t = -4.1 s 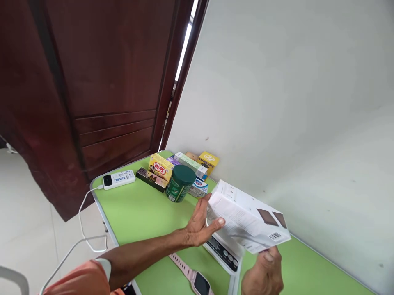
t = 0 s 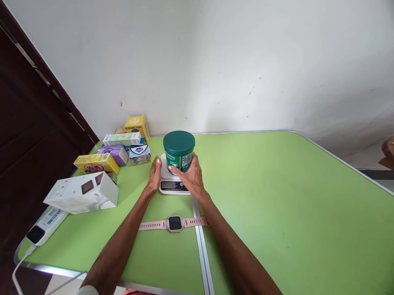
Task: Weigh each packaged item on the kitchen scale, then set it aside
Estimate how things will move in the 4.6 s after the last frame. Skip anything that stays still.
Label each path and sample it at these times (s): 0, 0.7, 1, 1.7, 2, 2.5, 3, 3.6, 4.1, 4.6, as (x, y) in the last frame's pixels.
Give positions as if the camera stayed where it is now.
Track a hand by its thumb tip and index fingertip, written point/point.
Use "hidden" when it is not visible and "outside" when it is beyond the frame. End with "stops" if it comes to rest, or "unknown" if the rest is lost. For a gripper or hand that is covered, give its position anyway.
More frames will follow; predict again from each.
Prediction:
green lidded canister: (179, 151) (178, 151) (177, 153) (175, 149) (207, 149) (255, 154) (245, 129) (249, 126) stops
right hand: (170, 166)/(186, 151) (168, 166)/(184, 150) (194, 159)/(197, 145) (170, 166)/(185, 148) (197, 164)/(210, 153) (238, 167)/(254, 160) (230, 141)/(247, 136) (234, 137)/(251, 137) (214, 166)/(221, 157) (96, 211)/(118, 174)

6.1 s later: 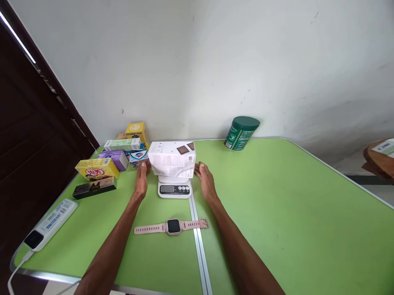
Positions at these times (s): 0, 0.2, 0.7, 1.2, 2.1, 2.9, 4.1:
large white product box: (172, 159) (172, 159) (172, 159) (172, 159) (260, 167) (220, 139) (221, 135)
left hand: (144, 161)/(151, 160) (143, 163)/(154, 164) (144, 166)/(154, 167) (144, 167)/(146, 159) (247, 175)/(229, 157) (220, 145)/(197, 142) (222, 141)/(197, 140)
right hand: (201, 165)/(196, 159) (201, 165)/(194, 163) (201, 165)/(193, 167) (197, 168)/(196, 160) (265, 173)/(270, 170) (223, 151)/(234, 143) (214, 158)/(219, 153)

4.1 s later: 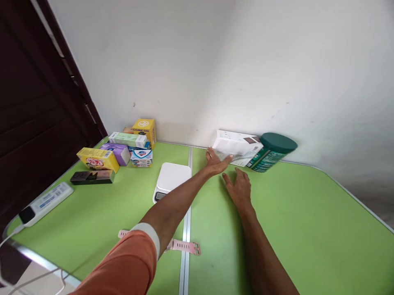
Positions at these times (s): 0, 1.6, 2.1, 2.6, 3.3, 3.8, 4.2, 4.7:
white and blue soap box: (142, 157) (159, 157) (175, 169) (176, 171) (176, 171) (176, 171) (174, 170) (173, 168)
left hand: (236, 155)/(207, 147) (148, 156)/(152, 150) (169, 167)/(170, 166) (148, 164)/(153, 166) (146, 167)/(154, 170) (149, 168)/(155, 170) (163, 172)/(158, 160) (168, 172)/(167, 164)
right hand: (222, 172)/(229, 167) (160, 151)/(163, 154) unknown

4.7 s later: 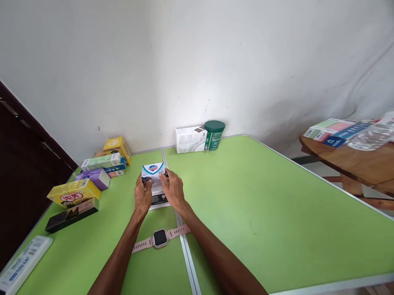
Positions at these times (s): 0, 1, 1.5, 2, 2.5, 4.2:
white and blue soap box: (153, 173) (225, 172) (221, 162) (224, 149) stops
long black and white box: (73, 216) (73, 216) (73, 216) (73, 216) (73, 216) (155, 178)
left hand: (150, 179)/(148, 173) (211, 188)/(207, 169) (187, 195)/(186, 182) (175, 195)/(174, 182) (108, 189)/(96, 181) (143, 177)/(139, 174)
right hand: (160, 173)/(160, 169) (215, 175)/(244, 167) (212, 167)/(234, 157) (213, 151)/(237, 146) (203, 169)/(221, 152) (164, 180)/(172, 169)

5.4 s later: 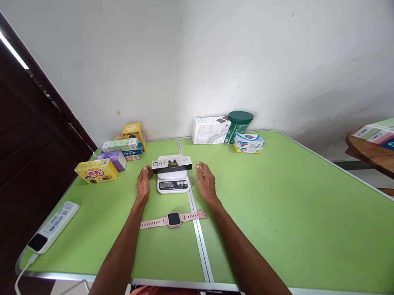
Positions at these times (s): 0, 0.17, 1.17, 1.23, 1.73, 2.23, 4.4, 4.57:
long black and white box: (172, 165) (172, 165) (217, 158) (226, 160) (255, 157) (261, 156) (249, 156) (249, 156)
yellow snack box with red lettering: (97, 170) (97, 170) (97, 170) (97, 170) (97, 170) (97, 170) (125, 173) (124, 167)
left hand: (145, 165)/(150, 167) (144, 165)/(151, 167) (204, 159)/(192, 152) (216, 160)/(201, 153) (254, 164)/(232, 151) (257, 171)/(235, 153) (102, 172)/(109, 171) (103, 169)/(109, 164)
right hand: (198, 165)/(195, 162) (198, 165)/(195, 162) (239, 160)/(235, 154) (249, 161)/(245, 157) (267, 158)/(276, 154) unknown

